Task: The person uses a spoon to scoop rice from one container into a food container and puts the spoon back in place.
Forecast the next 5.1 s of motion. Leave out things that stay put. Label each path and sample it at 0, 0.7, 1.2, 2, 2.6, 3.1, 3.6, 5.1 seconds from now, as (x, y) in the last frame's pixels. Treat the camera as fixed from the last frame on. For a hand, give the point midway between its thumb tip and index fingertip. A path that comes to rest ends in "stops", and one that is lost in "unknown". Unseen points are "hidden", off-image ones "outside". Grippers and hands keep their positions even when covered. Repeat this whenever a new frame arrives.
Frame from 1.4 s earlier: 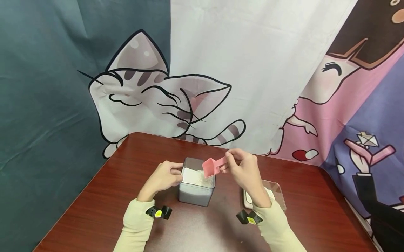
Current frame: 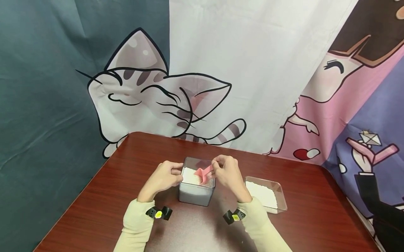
pink plastic scoop: (205, 174) (204, 175) (202, 175) (202, 172) (205, 171) (206, 172) (216, 170) (287, 188)
right hand: (212, 164) (213, 165) (217, 165) (223, 168) (226, 170) (227, 170) (239, 168) (315, 193)

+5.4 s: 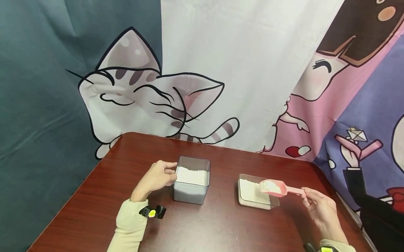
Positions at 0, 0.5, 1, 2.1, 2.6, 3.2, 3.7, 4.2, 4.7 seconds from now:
pink plastic scoop: (281, 188) (282, 190) (283, 187) (263, 180) (238, 168) (211, 163) (201, 167) (195, 170) (193, 171)
right hand: (307, 191) (308, 188) (307, 183) (289, 180) (263, 165) (234, 156) (220, 157) (210, 161) (205, 163)

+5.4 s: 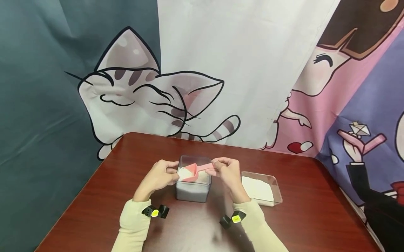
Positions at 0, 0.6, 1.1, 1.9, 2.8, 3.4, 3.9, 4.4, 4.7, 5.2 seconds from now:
pink plastic scoop: (194, 171) (195, 171) (201, 167) (204, 165) (211, 165) (242, 163) (271, 170) (282, 181) stops
right hand: (212, 162) (216, 164) (222, 163) (225, 162) (234, 160) (267, 161) (297, 171) (309, 183) (309, 184) (307, 181)

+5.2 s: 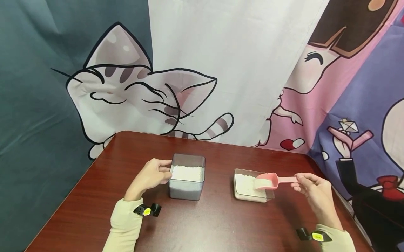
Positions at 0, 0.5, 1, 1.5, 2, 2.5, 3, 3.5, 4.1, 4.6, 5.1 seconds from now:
pink plastic scoop: (273, 181) (272, 178) (268, 175) (259, 172) (247, 167) (233, 162) (213, 160) (201, 159) (196, 164) (191, 168) (189, 169)
right hand: (298, 177) (294, 173) (291, 170) (284, 171) (272, 167) (257, 161) (237, 154) (221, 150) (209, 151) (200, 155) (197, 157)

